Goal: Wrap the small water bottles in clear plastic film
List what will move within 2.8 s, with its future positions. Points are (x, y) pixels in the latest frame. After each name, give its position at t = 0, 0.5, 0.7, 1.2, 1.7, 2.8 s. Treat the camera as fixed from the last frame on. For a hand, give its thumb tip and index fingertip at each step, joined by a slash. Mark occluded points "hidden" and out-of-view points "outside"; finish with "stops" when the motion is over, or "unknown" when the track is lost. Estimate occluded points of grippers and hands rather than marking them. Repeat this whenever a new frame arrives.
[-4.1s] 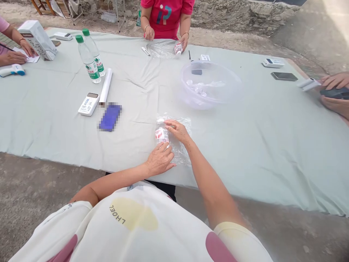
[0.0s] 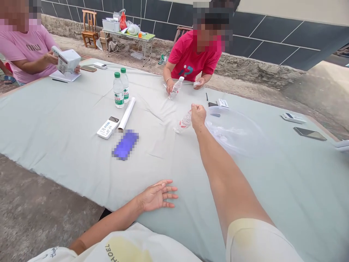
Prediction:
crumpled piece of clear plastic film: hidden hidden hidden (250, 125) (178, 179) (167, 198)
left hand: (166, 183)/(172, 181) (166, 182)/(173, 182) (166, 182)/(172, 182) (166, 183)/(173, 183) (186, 184)/(182, 178) (164, 181)/(159, 178)
right hand: (195, 101)/(192, 104) (217, 110)/(215, 112) unknown

